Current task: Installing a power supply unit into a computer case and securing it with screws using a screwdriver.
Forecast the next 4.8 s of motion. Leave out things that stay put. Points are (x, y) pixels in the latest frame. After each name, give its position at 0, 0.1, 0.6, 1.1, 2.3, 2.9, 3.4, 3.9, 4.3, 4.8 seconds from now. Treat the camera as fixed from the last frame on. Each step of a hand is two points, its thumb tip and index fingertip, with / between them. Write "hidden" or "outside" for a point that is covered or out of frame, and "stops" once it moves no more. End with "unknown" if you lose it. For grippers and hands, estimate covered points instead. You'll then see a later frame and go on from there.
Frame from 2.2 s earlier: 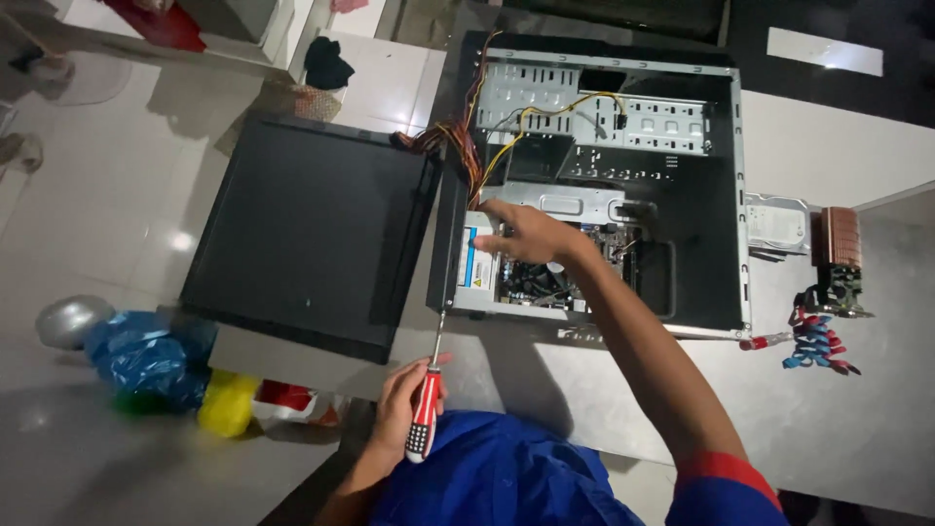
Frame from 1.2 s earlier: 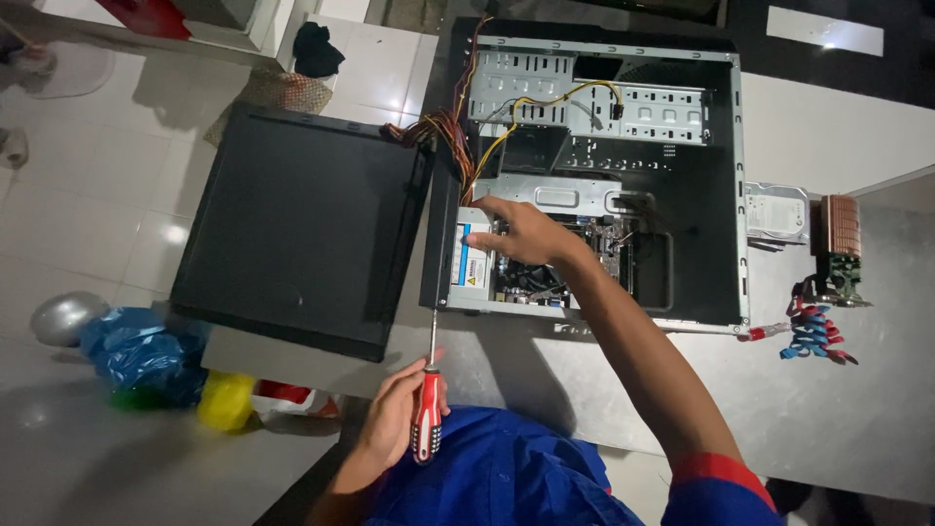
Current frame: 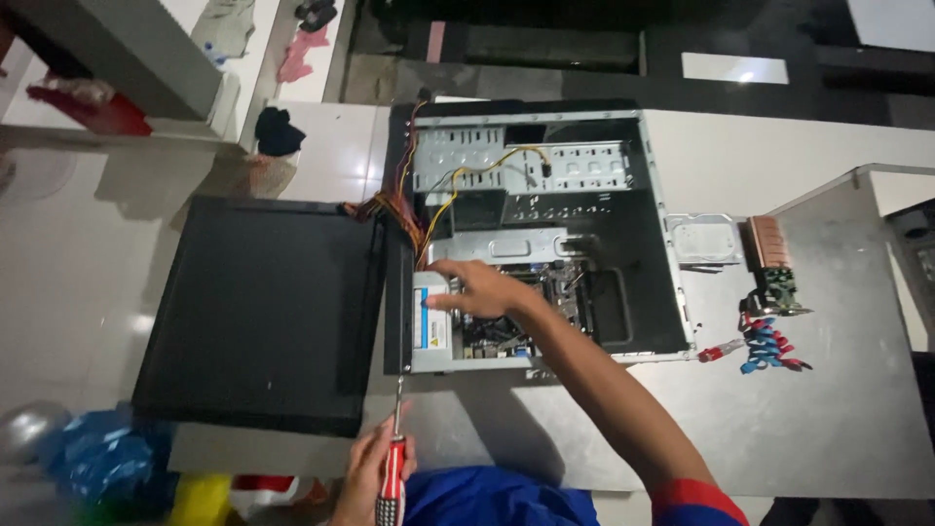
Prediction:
left hand: (389, 427)/(408, 404) (385, 431)/(409, 406) (384, 412)/(418, 404) (401, 414)/(419, 405) (405, 435)/(411, 402) (403, 426)/(432, 418) (403, 426)/(423, 411) (396, 421)/(430, 417) (407, 424)/(417, 416) (417, 412)/(418, 404)

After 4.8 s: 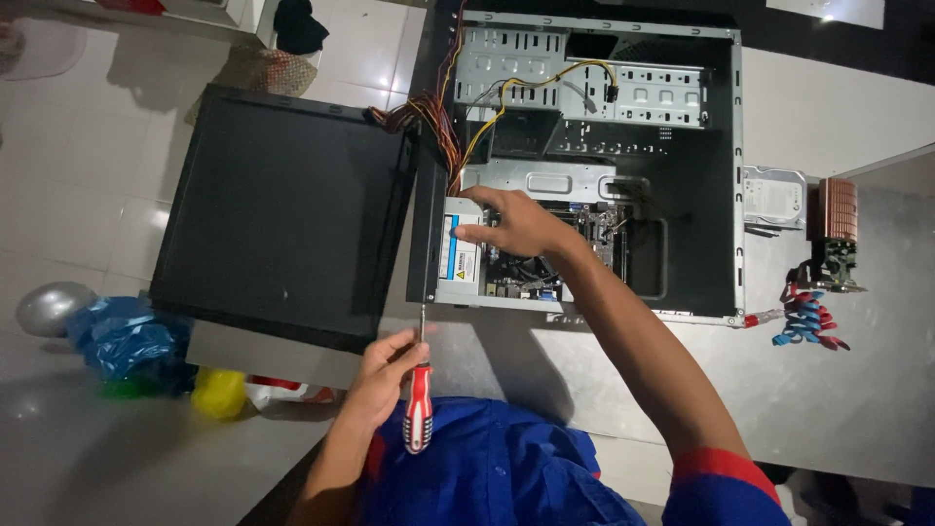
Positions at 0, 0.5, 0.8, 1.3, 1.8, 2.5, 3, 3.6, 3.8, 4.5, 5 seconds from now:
red and white handled screwdriver: (421, 380) (412, 379) (422, 381) (426, 383) (409, 379) (418, 380) (407, 383) (409, 386) (413, 391) (581, 373) (772, 332)
left hand: (433, 342)/(433, 334) (424, 335)/(430, 332) (433, 337)/(428, 336) (427, 331)/(439, 326) (429, 330)/(427, 333) (424, 320)/(431, 315) (424, 321)/(421, 309) (427, 332)/(430, 322) (438, 339)/(444, 326) (566, 310)/(568, 298) (461, 264)/(464, 239)
right hand: (455, 231)/(454, 197) (454, 231)/(454, 198) (454, 230)/(454, 196) (453, 230)/(453, 198) (455, 231)/(454, 197) (455, 231)/(454, 199) (454, 232)/(454, 197) (452, 228)/(454, 192) (457, 224)/(465, 184) (577, 362)/(568, 348) (758, 306)/(753, 302)

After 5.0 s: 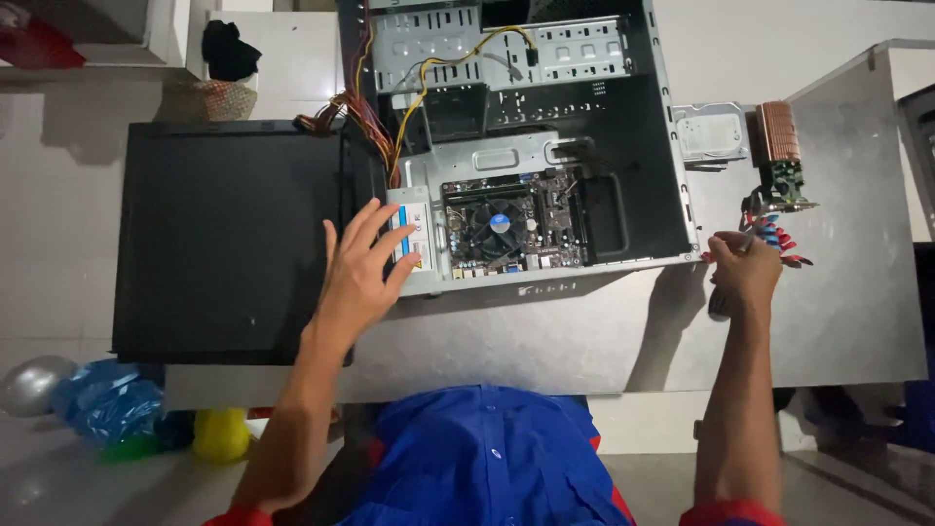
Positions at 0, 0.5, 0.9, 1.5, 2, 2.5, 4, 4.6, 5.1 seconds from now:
red and white handled screwdriver: (735, 263) (724, 239) (750, 247) (600, 337) (529, 344) (500, 347) (491, 345) (503, 358) (477, 354)
small metal screw: hidden hidden hidden (554, 327) (492, 343) (466, 321) (456, 316) (460, 316) (445, 309)
left hand: (415, 255)/(415, 230) (404, 246)/(414, 229) (402, 247)/(413, 230) (471, 340)/(478, 329) (483, 347)/(488, 341) (465, 327)/(466, 322) (451, 314)/(454, 311) (461, 310)/(462, 312) (450, 304)/(448, 310)
right hand: (717, 241)/(712, 238) (716, 226)/(715, 242) (744, 219)/(742, 215) (553, 335)/(563, 326) (487, 353)/(508, 347) (486, 335)/(483, 334) (473, 332)/(478, 331) (474, 337)/(479, 338) (450, 329)/(466, 339)

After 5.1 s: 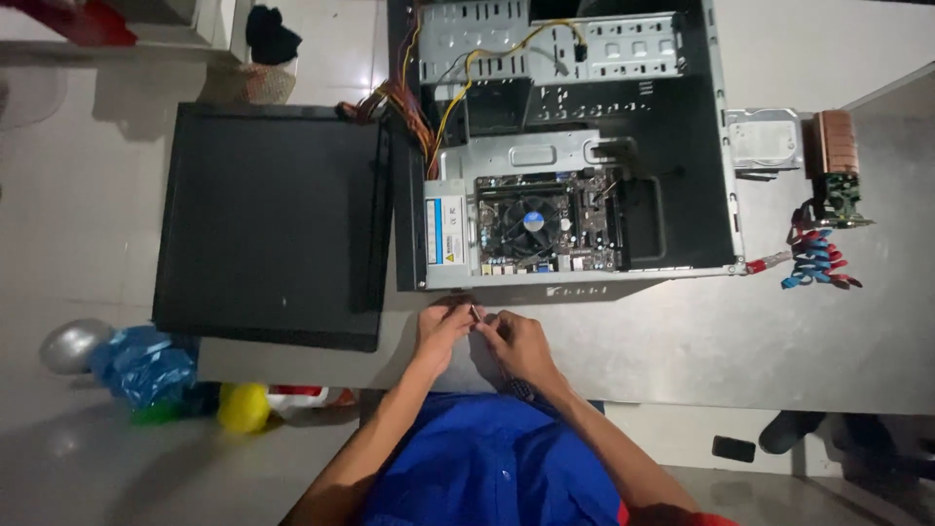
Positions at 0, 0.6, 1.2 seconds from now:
left hand: (477, 303)/(474, 308) (472, 299)/(455, 304) (472, 300)/(456, 305)

